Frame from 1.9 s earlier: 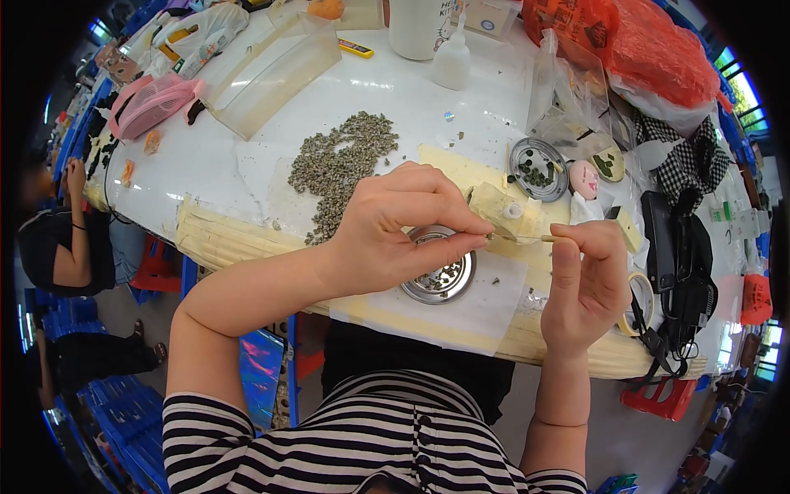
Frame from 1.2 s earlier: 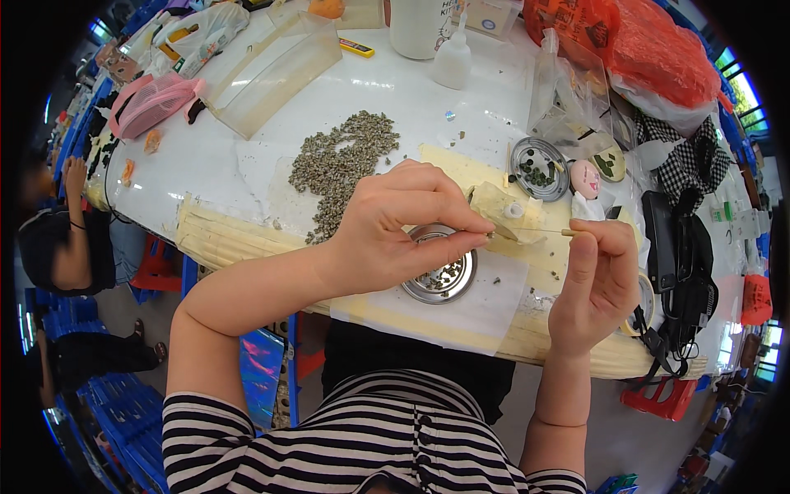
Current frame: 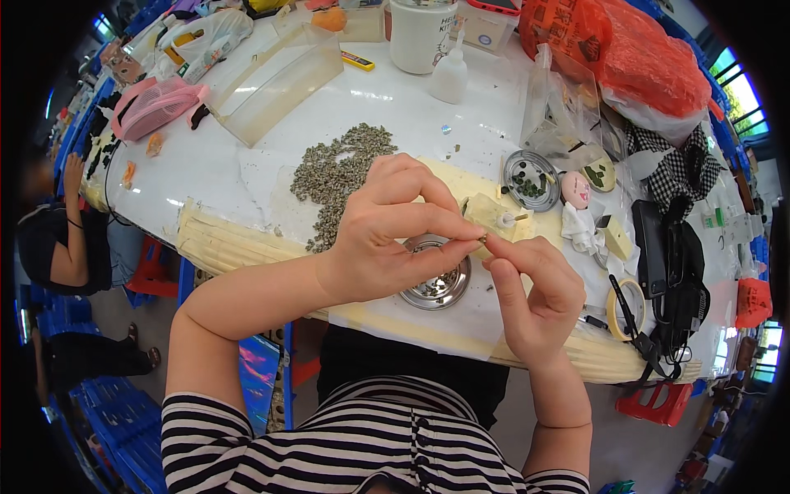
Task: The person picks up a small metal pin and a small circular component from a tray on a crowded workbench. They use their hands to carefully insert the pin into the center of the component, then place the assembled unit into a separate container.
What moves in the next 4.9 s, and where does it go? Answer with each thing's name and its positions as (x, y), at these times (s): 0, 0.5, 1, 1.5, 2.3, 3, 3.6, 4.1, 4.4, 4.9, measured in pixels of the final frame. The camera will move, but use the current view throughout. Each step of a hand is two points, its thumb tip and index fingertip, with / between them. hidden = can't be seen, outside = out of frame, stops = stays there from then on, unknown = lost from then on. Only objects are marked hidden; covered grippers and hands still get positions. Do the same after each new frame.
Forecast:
thin metal pin with tan handle: (521, 217) (521, 217) (521, 217) (521, 217) (521, 217) (534, 220) (534, 248) (545, 243) (528, 220) (521, 221)
right hand: (485, 265)/(487, 240) (484, 264)/(492, 245) (487, 264)/(488, 246) (487, 262)/(488, 235) (498, 257)/(501, 237) (538, 226)/(549, 218) (528, 253)/(538, 241) (543, 243)/(549, 236) (539, 223)/(549, 217) (490, 262)/(493, 243)

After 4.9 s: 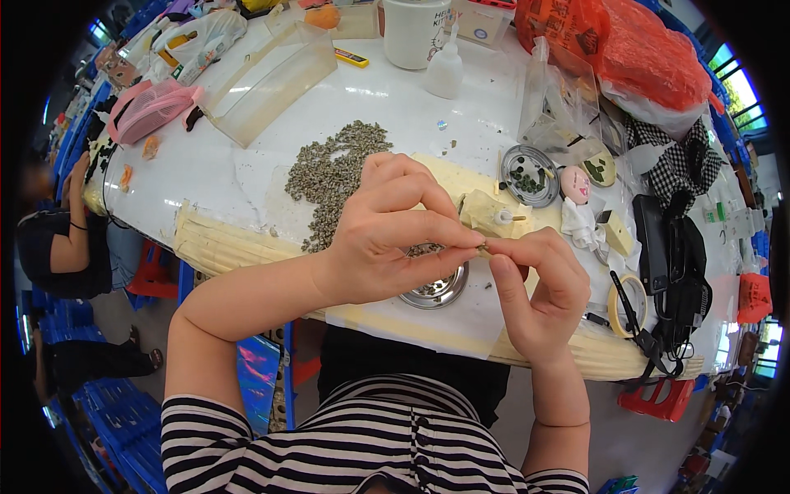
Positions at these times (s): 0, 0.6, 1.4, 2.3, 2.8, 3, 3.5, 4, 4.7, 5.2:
small round metal component: (481, 246) (484, 253) (485, 262) (482, 269) (477, 239) (474, 234) (477, 237) (475, 230) (479, 240) (468, 229)
left hand: (456, 252)/(469, 240) (456, 255)/(474, 244) (458, 265)/(479, 253) (457, 274)/(477, 257) (448, 243)/(464, 231) (445, 236)/(461, 226) (449, 242)/(464, 231) (444, 234)/(458, 225) (447, 240)/(463, 233) (444, 231)/(453, 224)
right hand: (488, 260)/(491, 240) (478, 265)/(477, 250) (478, 267)/(479, 257) (481, 279)/(487, 266) (484, 267)/(485, 241) (478, 266)/(480, 236) (484, 261)/(479, 230) (479, 264)/(482, 231) (494, 256)/(477, 234) (472, 261)/(476, 229)

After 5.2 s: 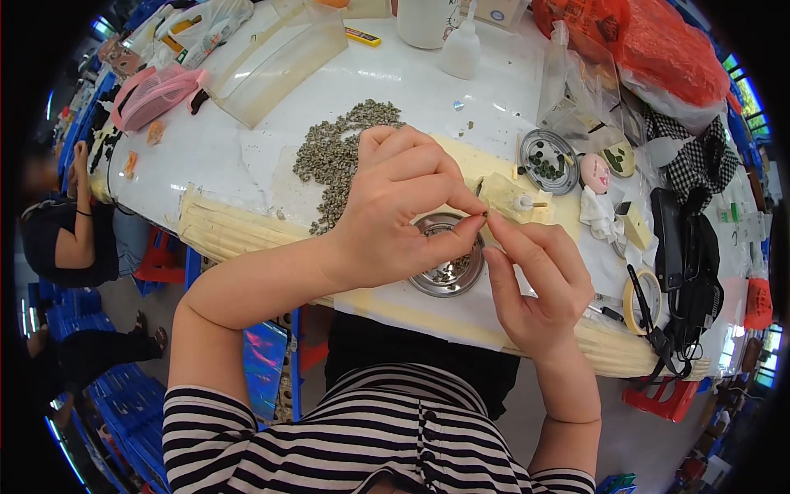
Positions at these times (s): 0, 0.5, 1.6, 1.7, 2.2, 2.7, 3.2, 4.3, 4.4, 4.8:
small round metal component: (485, 214) (483, 215) (491, 231) (489, 230) (491, 233) (498, 239) (499, 234) (494, 233) (488, 226) (481, 215)
left hand: (459, 216)/(469, 208) (460, 220)/(467, 210) (465, 241)/(484, 222) (465, 240)/(485, 222) (469, 241)/(486, 227) (476, 253)/(494, 233) (473, 239)/(483, 227) (465, 231)/(482, 223) (460, 225)/(474, 218) (454, 217)/(466, 210)
right hand: (488, 248)/(494, 215) (494, 240)/(493, 207) (495, 236)/(504, 232) (494, 234)/(502, 231) (491, 240)/(497, 231) (503, 239)/(493, 237) (504, 240)/(502, 234) (491, 244)/(498, 231) (489, 240)/(498, 224) (489, 246)/(490, 214)

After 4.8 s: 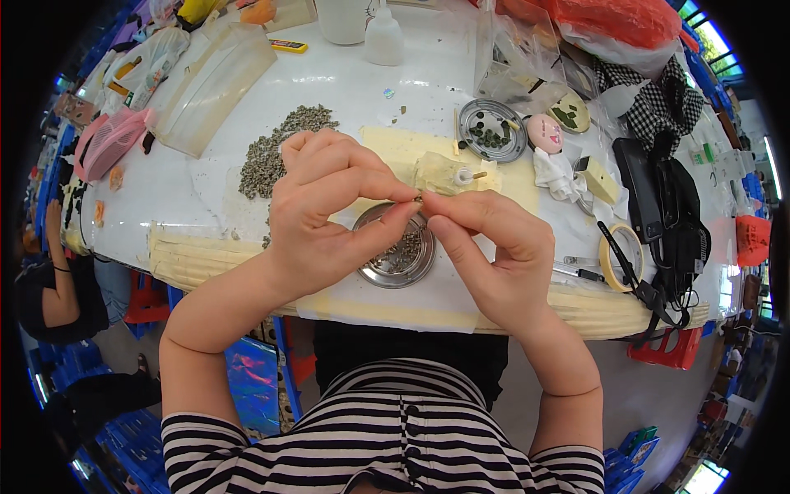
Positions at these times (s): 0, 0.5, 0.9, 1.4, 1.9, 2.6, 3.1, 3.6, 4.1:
small round metal component: (418, 199) (433, 222) (427, 204) (428, 213) (436, 220) (437, 221) (436, 221) (423, 201) (424, 198)
left hand: (394, 206)/(400, 197) (407, 227)/(418, 217) (401, 212)/(410, 202) (406, 218)/(410, 208) (410, 228)/(419, 217) (410, 230)/(418, 220) (410, 229)/(418, 216) (400, 210)/(402, 201) (398, 208)/(403, 197)
right hand: (433, 228)/(426, 196) (437, 225)/(431, 217) (436, 226)/(435, 203) (432, 224)/(437, 209) (439, 224)/(438, 221) (444, 222)/(436, 223) (444, 225)/(435, 218) (434, 227)/(430, 198) (439, 227)/(434, 199)

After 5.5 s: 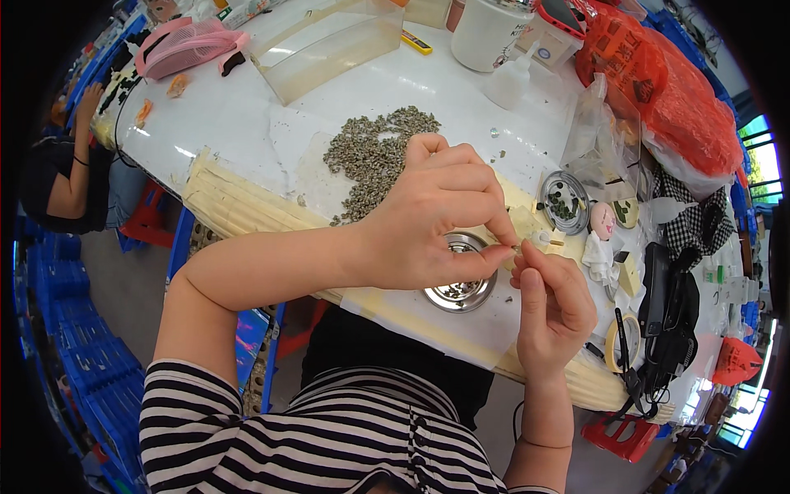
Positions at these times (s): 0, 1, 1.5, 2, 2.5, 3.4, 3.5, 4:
small round metal component: hidden hidden hidden (453, 139) (545, 242) (527, 252) stops
left hand: (494, 251)/(499, 245) (393, 143)/(386, 136) (398, 146)/(397, 139) (446, 146)/(444, 141) (536, 251)/(538, 244) (502, 253)/(523, 242) (503, 252)/(523, 242) (505, 261)/(520, 247)
right hand: (518, 271)/(523, 246) (519, 278)/(519, 261) (514, 271)/(513, 256) (512, 267)/(513, 251) (546, 251)/(557, 242) (530, 271)/(540, 252) stops

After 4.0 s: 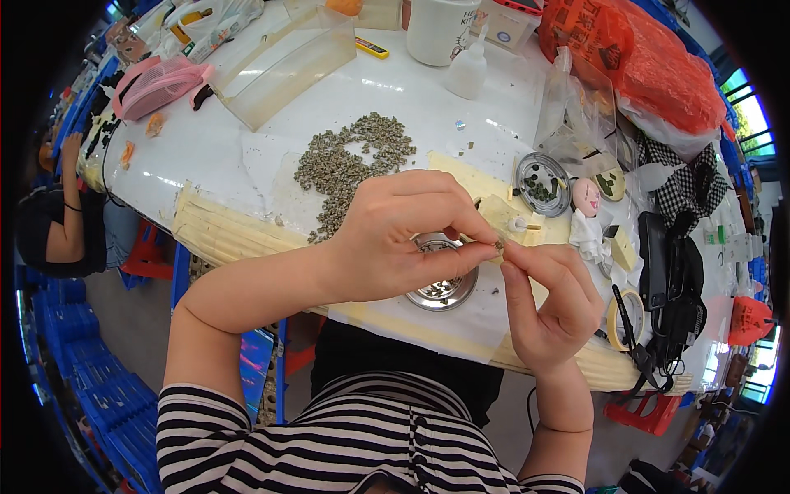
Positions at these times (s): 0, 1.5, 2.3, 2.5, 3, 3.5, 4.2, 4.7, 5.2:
small round metal component: (499, 245) (506, 243) (506, 239) (505, 232) (505, 228) (504, 227) (503, 251) (499, 240) (499, 244)
left hand: (479, 253)/(490, 237) (483, 244)/(495, 241) (484, 240)/(495, 237) (482, 232)/(493, 229) (478, 227)/(492, 226) (478, 225)/(491, 224) (483, 261)/(493, 244) (478, 253)/(487, 238) (476, 252)/(491, 236)

